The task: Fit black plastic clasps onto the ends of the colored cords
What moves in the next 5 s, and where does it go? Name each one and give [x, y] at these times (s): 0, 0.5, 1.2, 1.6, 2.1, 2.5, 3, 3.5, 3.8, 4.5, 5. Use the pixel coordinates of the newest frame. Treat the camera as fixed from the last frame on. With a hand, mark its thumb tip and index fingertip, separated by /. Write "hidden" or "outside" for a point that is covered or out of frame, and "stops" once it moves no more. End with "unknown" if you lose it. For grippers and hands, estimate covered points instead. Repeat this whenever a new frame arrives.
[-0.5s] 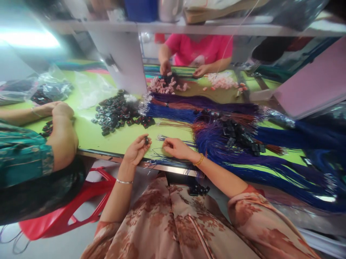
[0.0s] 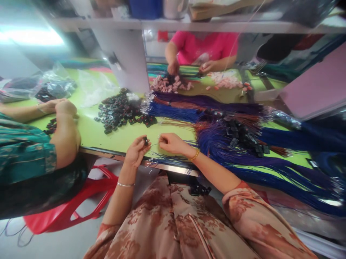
black plastic clasp: [145, 140] [152, 143] [155, 144] [156, 144] [158, 144] [160, 145] [157, 144] [162, 142] stops
thin dark blue cord: [172, 155] [172, 156] hidden hidden hidden hidden [174, 151] [176, 154] [177, 156] [179, 158] [180, 154]
left hand: [145, 141]/[145, 137] [151, 144]/[151, 138] [154, 144]/[154, 139] [155, 144]/[154, 139] [158, 144]/[156, 140] [160, 145]/[158, 142] [157, 144]/[155, 140] [161, 142]/[160, 138] [162, 143]/[161, 139] [165, 144]/[163, 141] [164, 144]/[162, 142]
right hand: [162, 144]/[161, 145] [157, 144]/[157, 145] [161, 145]/[161, 146] [161, 145]/[163, 148] [162, 145]/[162, 148] [164, 141]/[165, 144] [175, 136]/[174, 137] [167, 141]/[167, 142] [168, 146]/[169, 146] [169, 146]/[167, 146] [170, 139]/[168, 140]

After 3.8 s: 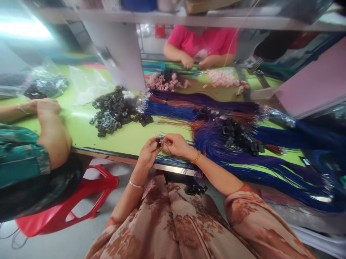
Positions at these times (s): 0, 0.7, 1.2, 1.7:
right hand: [163, 145]/[165, 145] [164, 145]/[163, 145] [166, 139]/[164, 140] [172, 123]/[171, 122]

